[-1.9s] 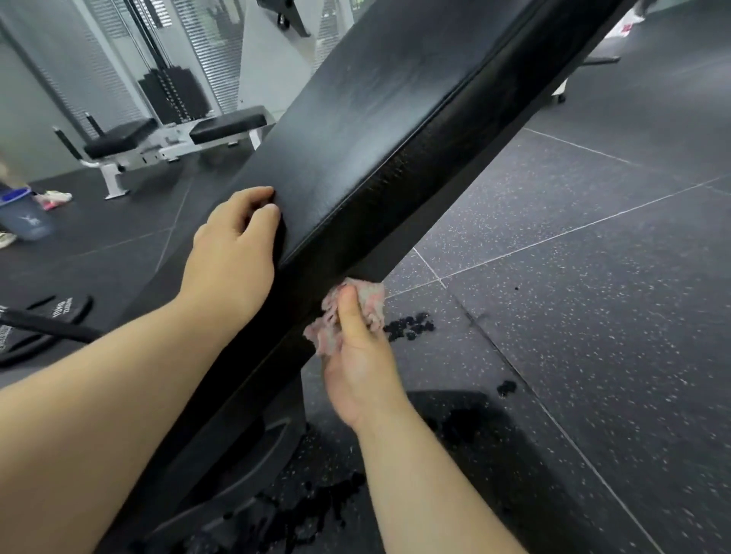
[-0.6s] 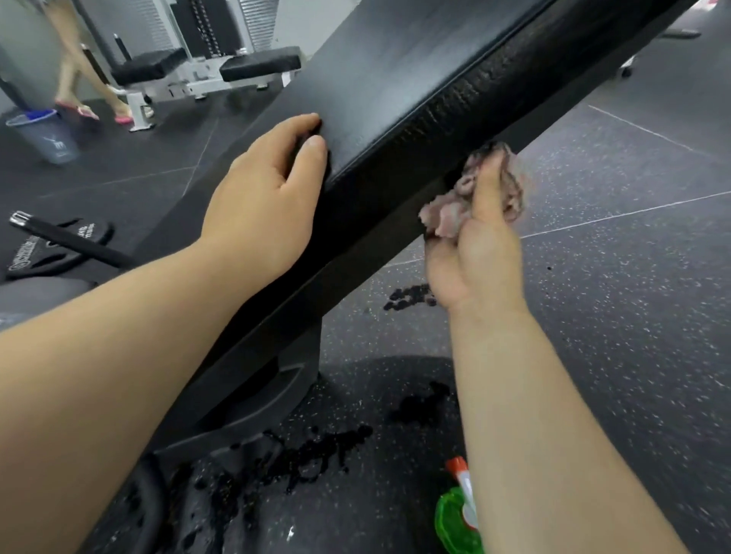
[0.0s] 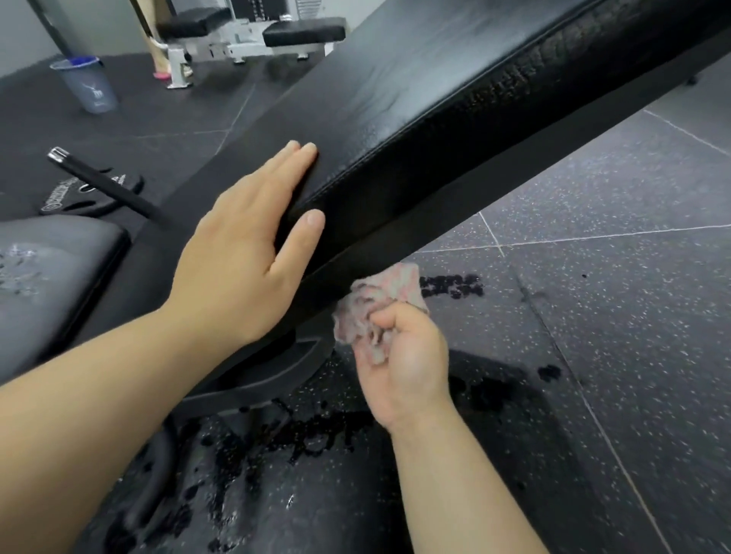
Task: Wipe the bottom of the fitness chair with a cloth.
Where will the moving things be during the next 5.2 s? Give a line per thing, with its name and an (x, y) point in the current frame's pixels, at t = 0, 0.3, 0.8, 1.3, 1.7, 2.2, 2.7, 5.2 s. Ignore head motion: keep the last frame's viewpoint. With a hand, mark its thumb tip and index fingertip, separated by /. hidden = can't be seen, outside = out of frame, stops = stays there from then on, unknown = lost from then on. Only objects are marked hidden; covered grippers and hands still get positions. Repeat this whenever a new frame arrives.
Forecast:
pink and grey cleaning cloth: (378, 303) (382, 290) (410, 290) (297, 347) (320, 355) (304, 361) (286, 347) (301, 353)
left hand: (310, 210)/(305, 137) (311, 218)/(304, 141) (310, 221)/(302, 148) (196, 321)/(216, 276) (308, 358)/(327, 366) (291, 365)/(288, 354) (263, 356)/(261, 339) (276, 336)/(292, 351)
right hand: (354, 326)/(357, 313) (383, 276)/(383, 248) (403, 292)/(411, 258) (311, 375)/(305, 316) (337, 330)/(302, 333) (330, 322)/(309, 330) (405, 252)/(363, 242) (323, 346)/(312, 328)

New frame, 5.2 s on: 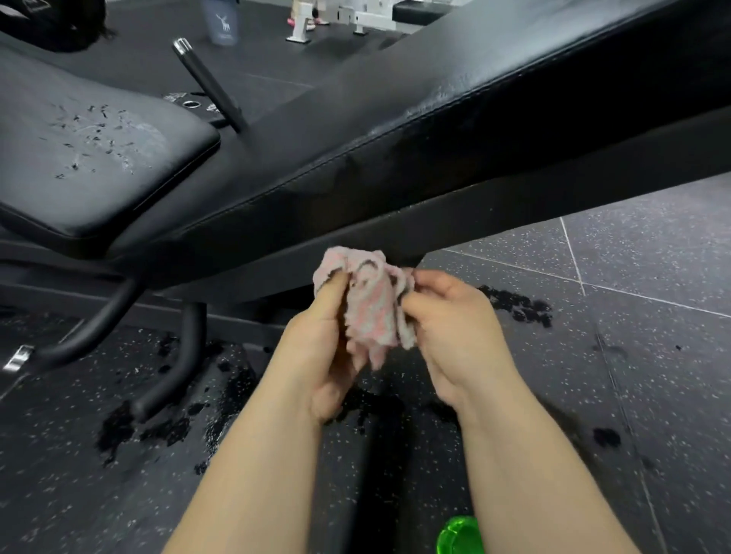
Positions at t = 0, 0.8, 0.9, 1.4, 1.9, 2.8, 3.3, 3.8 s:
pink and grey cleaning cloth: (368, 299) (325, 276) (397, 260) (395, 258) (290, 283) (206, 313) (208, 309) (196, 307)
left hand: (347, 271)/(367, 289) (323, 242)/(350, 246) (383, 236)/(411, 244) (397, 234)/(390, 257) (347, 247)/(322, 259) (199, 289)/(193, 315) (183, 292)/(196, 293) (154, 287)/(180, 264)
right hand: (390, 303)/(387, 279) (448, 284)/(451, 243) (485, 279)/(487, 244) (472, 231)/(478, 226) (163, 173)/(166, 158) (187, 178)/(207, 173) (171, 182)/(206, 174) (164, 186)/(201, 172)

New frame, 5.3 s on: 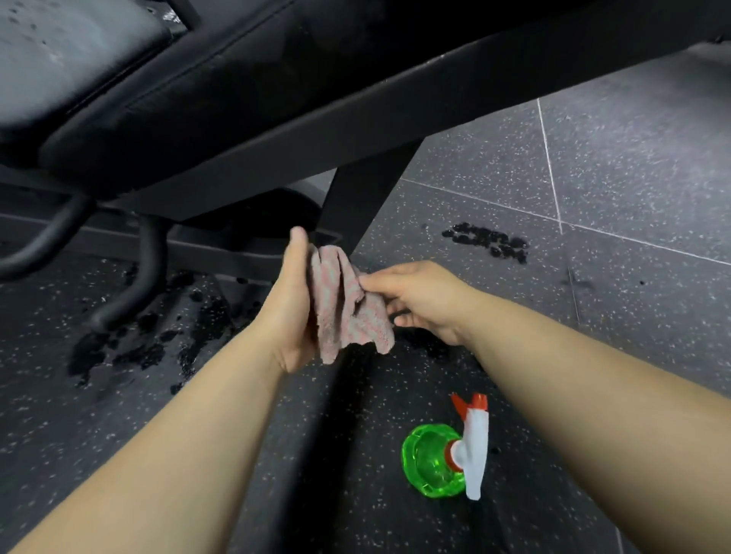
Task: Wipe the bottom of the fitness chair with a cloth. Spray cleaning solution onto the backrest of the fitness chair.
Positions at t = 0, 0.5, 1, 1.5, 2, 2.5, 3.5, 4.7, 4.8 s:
pink and grey cleaning cloth: (345, 304) (361, 318) (350, 318) (418, 381) (390, 342) outside hidden outside outside
green spray bottle with white and red nozzle: (445, 455) (445, 455) (445, 455) (445, 455) (427, 422) outside hidden hidden hidden
left hand: (317, 234)/(373, 286) (334, 293)/(299, 250) (315, 309)/(307, 307) (404, 353)/(412, 333) (379, 351)/(391, 306) unknown
right hand: (355, 284)/(360, 292) (349, 284)/(354, 279) (377, 313)/(354, 297) (466, 510)/(481, 371) (420, 398)/(434, 351) unknown

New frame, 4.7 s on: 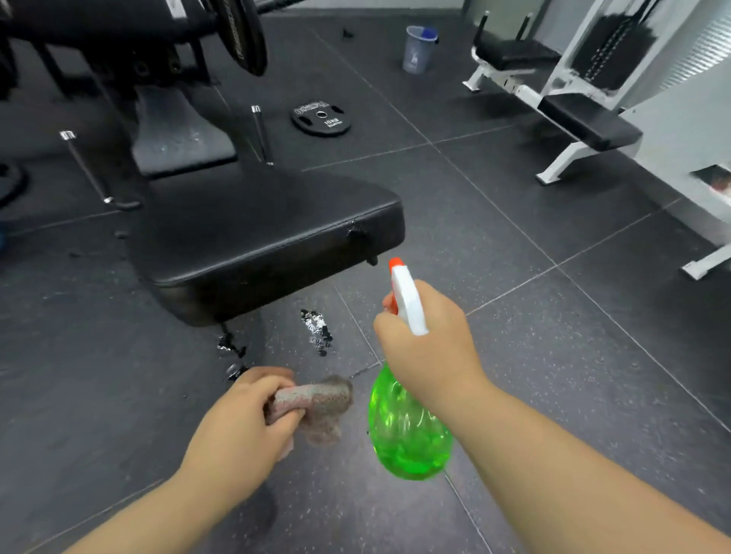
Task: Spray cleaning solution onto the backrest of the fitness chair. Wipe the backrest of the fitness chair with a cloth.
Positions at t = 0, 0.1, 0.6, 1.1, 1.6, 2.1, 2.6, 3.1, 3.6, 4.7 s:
pink and grey cleaning cloth: (313, 407) (332, 391) (295, 487) (314, 462) (329, 429) (418, 328) (356, 240) (399, 212) (412, 198) (387, 188)
green spray bottle with white and red nozzle: (408, 394) (438, 382) (369, 453) (344, 444) (347, 443) (347, 443) hidden hidden hidden hidden
left hand: (301, 405)/(304, 400) (319, 392)/(323, 386) (282, 481)/(279, 491) (303, 463)/(308, 459) (324, 425)/(328, 418) (373, 367)/(385, 348) (299, 233)/(310, 214) (331, 208)/(330, 209) (358, 195)/(337, 192) (359, 193)/(339, 193)
right hand: (384, 316)/(390, 321) (403, 308)/(412, 315) (341, 426)/(323, 390) (342, 436)/(346, 430) (336, 444)/(320, 408) (412, 334)/(418, 304) (342, 247)/(358, 201) (391, 210)/(385, 197) (404, 197)/(395, 200) (379, 185)/(375, 170)

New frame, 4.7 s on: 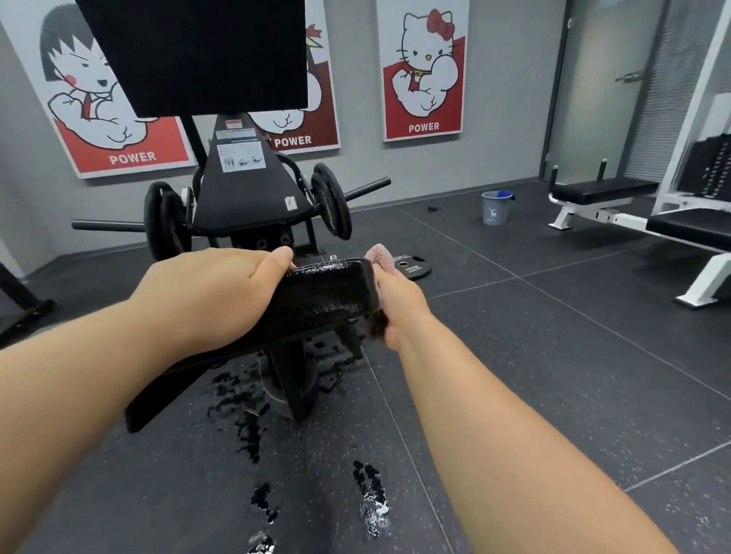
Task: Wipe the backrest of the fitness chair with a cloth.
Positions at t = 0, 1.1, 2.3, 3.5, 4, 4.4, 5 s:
pink and grey cleaning cloth: (380, 268) (381, 338) (336, 363) (227, 288) (207, 345) (60, 389) outside
left hand: (287, 241)/(296, 261) (286, 241)/(289, 266) (284, 244)/(286, 265) (73, 287)/(128, 316) (198, 372)/(205, 307) (20, 387)/(55, 351) (2, 410)/outside
right hand: (366, 263)/(364, 251) (384, 325)/(379, 321) (355, 330)/(320, 344) (245, 325)/(212, 266) (296, 253)/(252, 247) (289, 253)/(292, 277) (273, 247)/(283, 277)

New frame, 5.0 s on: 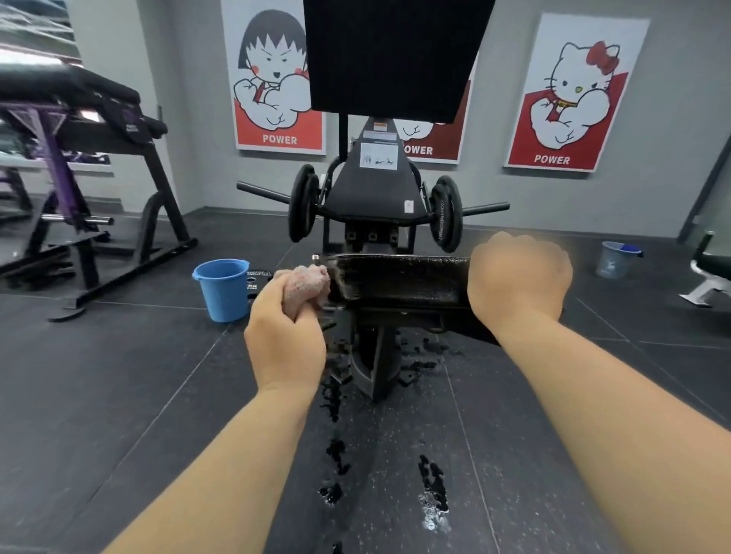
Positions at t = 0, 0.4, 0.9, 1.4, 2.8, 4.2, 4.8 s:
pink and grey cleaning cloth: (306, 289) (315, 260) (308, 263) (321, 302) (328, 340) (348, 333) (390, 355)
left hand: (307, 299)/(312, 267) (327, 268)/(332, 259) (326, 266)/(328, 268) (318, 265)/(325, 262) (313, 318)/(319, 317) (341, 316)/(342, 308) (352, 364)/(403, 343)
right hand: (498, 241)/(487, 266) (418, 242)/(413, 264) (415, 242)/(413, 263) (416, 242)/(414, 262) (414, 241)/(416, 262) (417, 242)/(418, 258) (389, 344)/(379, 328)

